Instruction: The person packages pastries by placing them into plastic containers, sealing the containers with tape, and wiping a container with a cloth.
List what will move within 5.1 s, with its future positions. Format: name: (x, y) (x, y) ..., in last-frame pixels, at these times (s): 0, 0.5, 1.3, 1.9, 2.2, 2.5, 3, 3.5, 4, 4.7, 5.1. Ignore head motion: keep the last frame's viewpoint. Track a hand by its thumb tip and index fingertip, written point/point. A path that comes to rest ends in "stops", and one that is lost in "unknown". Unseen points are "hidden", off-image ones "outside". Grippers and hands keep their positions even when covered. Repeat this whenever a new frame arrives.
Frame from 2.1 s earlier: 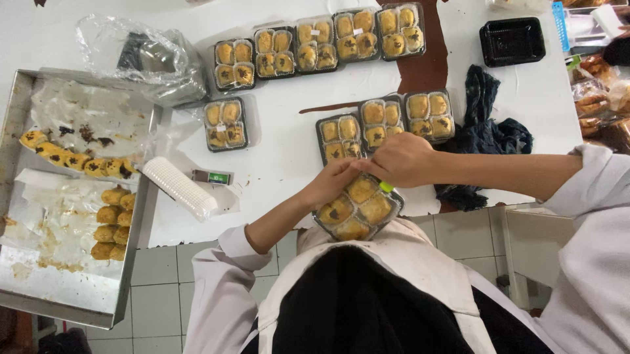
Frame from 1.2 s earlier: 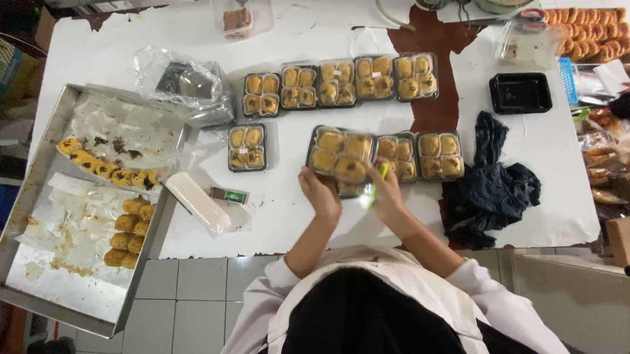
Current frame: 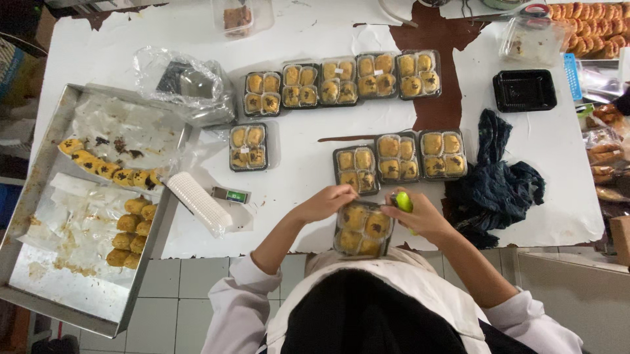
green stapler: (404, 206) (410, 212) (411, 187) (396, 191) (393, 186) (411, 157) (406, 194) (414, 222) (422, 249) (419, 201) (410, 250)
lidded plastic box of four pastries: (363, 230) (368, 230) (372, 225) stops
left hand: (358, 197)/(358, 206) (369, 205)/(355, 207) (380, 198)/(372, 199) (384, 193)/(385, 195) (384, 193)/(385, 196) (386, 194)/(381, 198) stops
right hand: (382, 210)/(385, 209) (390, 207)/(385, 211) (396, 169)/(394, 178) (386, 207)/(393, 190) (384, 206)/(392, 182) (395, 159)/(404, 167) (408, 178)/(401, 180) (380, 214)/(369, 211) (397, 235)/(391, 230) (423, 196)/(423, 188) (404, 239)/(405, 242)

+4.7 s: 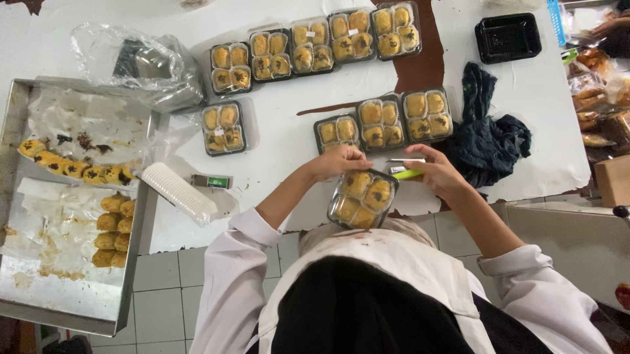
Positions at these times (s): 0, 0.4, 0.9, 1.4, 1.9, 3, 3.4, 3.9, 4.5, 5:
green stapler: (406, 169) (400, 219) (401, 225) (398, 210) (396, 160) (390, 174) (394, 177) (394, 189) (374, 201) (397, 168)
lidded plastic box of four pastries: (362, 199) (362, 199) (361, 199) (363, 198) (363, 198) (369, 201) (370, 202) (303, 158) (292, 159) (292, 159)
left hand: (372, 165)/(366, 172) (372, 165)/(364, 173) (370, 166)/(364, 174) (373, 164)/(360, 173) (375, 165)/(366, 174) (379, 168)/(385, 167) (382, 169)/(388, 169) (288, 123)/(276, 144) (192, 115)/(196, 131) (212, 104)/(212, 106)
right hand: (410, 164)/(409, 155) (393, 208)/(394, 211) (400, 224)/(396, 218) (394, 218)/(387, 203) (391, 172)/(388, 166) (364, 152)/(394, 170) (366, 158)/(385, 165) (381, 156)/(379, 178) (364, 182)/(369, 194) (386, 155)/(385, 159)

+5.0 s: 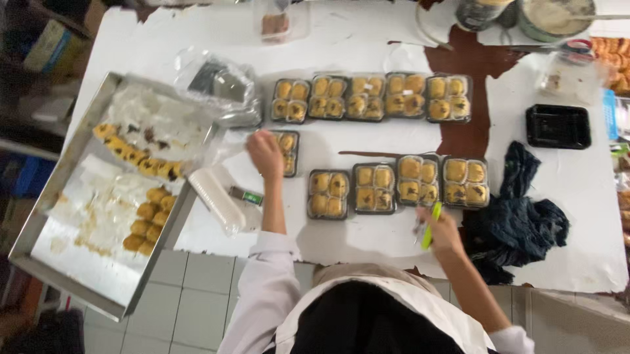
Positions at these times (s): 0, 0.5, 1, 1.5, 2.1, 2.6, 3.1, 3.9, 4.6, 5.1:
green stapler: (429, 225) (482, 108) (506, 131) (506, 171) (433, 211) (419, 230) (416, 251) (428, 179) (420, 196) (417, 207)
lidded plastic box of four pastries: (449, 98) (451, 95) (473, 108) (464, 144) (385, 189) (379, 211) (360, 249) (379, 191) (381, 157) (386, 162)
left hand: (268, 133)/(267, 134) (448, 96)/(445, 108) (453, 115)/(449, 121) (432, 130)/(432, 138) (351, 189)/(356, 202) (346, 195)/(345, 209) (340, 226)/(336, 239) (356, 171)/(359, 178) (348, 155)/(362, 163) (352, 178)/(360, 182)
right hand: (421, 210)/(418, 214) (463, 101)/(472, 114) (489, 115)/(494, 120) (482, 156)/(486, 165) (418, 195)/(412, 200) (401, 228)/(403, 229) (396, 244)/(396, 247) (412, 168)/(410, 160) (412, 179)/(409, 176) (417, 189)/(415, 188)

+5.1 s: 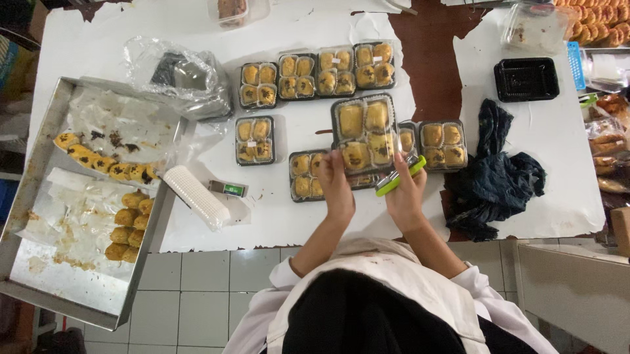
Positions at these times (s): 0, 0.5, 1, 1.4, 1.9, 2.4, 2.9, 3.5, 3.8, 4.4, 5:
green stapler: (401, 175) (395, 197) (394, 250) (417, 232) (418, 204) (399, 236) (399, 220) (402, 221) (408, 243) (393, 209) (393, 206)
lidded plastic box of four pastries: (366, 134) (353, 164) (360, 229) (365, 228) (354, 205) (342, 232) (345, 226) (347, 225) (352, 237) (356, 243) (358, 244)
left hand: (334, 154)/(342, 157) (311, 167)/(324, 176) (312, 219)/(336, 219) (330, 224)/(345, 226) (319, 199)/(330, 208) (317, 220)/(328, 230) (317, 218)/(331, 225) (319, 218)/(334, 220) (330, 223)/(341, 228) (337, 224)/(340, 237) (343, 221)/(337, 236)
right hand: (399, 157)/(397, 156) (367, 207)/(373, 199) (376, 261)/(375, 240) (410, 228)/(404, 214) (393, 202)/(393, 196) (378, 235)/(377, 213) (382, 221)/(381, 214) (386, 214)/(383, 216) (390, 256)/(394, 252) (372, 219)/(376, 218) (376, 218)/(378, 220)

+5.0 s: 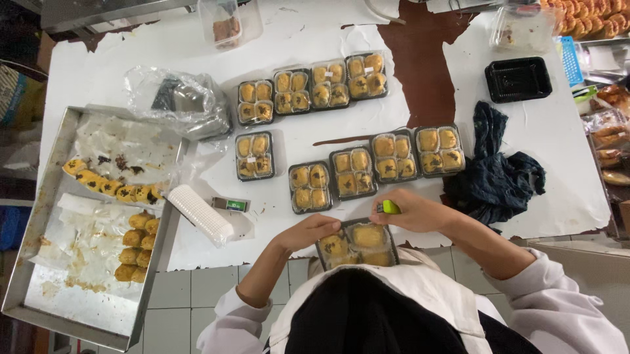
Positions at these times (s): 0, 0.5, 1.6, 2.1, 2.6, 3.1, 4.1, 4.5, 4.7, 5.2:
green stapler: (388, 206) (403, 224) (418, 211) (397, 228) (407, 181) (408, 187) (414, 167) (373, 177) (378, 172) (391, 183)
lidded plastic box of four pastries: (356, 247) (357, 245) (349, 228) (337, 190) (354, 209) (363, 209) (371, 200) (331, 133) (338, 144) (367, 222)
left hand: (340, 224)/(336, 240) (339, 224)/(341, 240) (321, 209)/(332, 225) (304, 174)/(319, 180) (326, 181)/(337, 197) (338, 182)/(345, 197) (341, 177)/(353, 191) (325, 162)/(331, 152) (350, 176)/(338, 158) (353, 186)/(359, 185)
right hand: (371, 219)/(374, 221) (378, 226)/(375, 229) (402, 196)/(399, 196) (379, 220)/(381, 229) (393, 194)/(403, 186) (396, 163)/(402, 180) (405, 132)/(411, 170) (366, 153)/(362, 152) (380, 146)/(374, 147) (376, 196)/(378, 195)

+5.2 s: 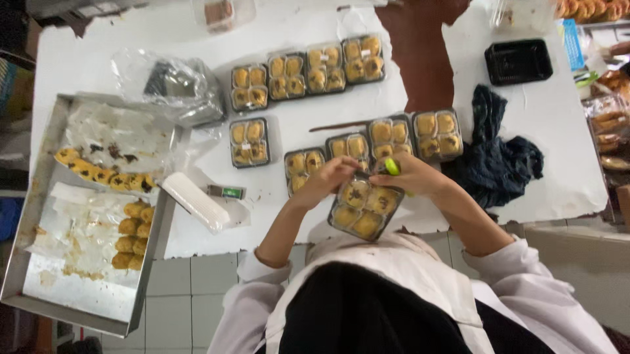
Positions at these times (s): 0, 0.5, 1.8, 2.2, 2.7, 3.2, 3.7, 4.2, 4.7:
green stapler: (390, 167) (402, 197) (392, 170) (403, 182) (403, 185) (408, 179) (399, 183) (405, 176) (412, 168)
lidded plastic box of four pastries: (364, 206) (358, 211) (374, 209) (375, 212) (376, 212) (380, 208) (382, 211) (379, 208) (356, 158)
left hand: (350, 170)/(357, 169) (348, 172)/(346, 182) (385, 177)/(392, 171) (389, 176)/(395, 173) (391, 175)/(397, 172) (393, 171)/(398, 167) (395, 190)/(401, 163) (409, 193)/(411, 183) (348, 122)/(350, 129)
right hand: (374, 180)/(376, 179) (383, 188)/(375, 189) (377, 157)/(392, 167) (373, 160)/(389, 164) (369, 161)/(381, 163) (370, 162)/(385, 160) (370, 157)/(379, 166) (369, 155)/(386, 166) (383, 150)/(378, 141)

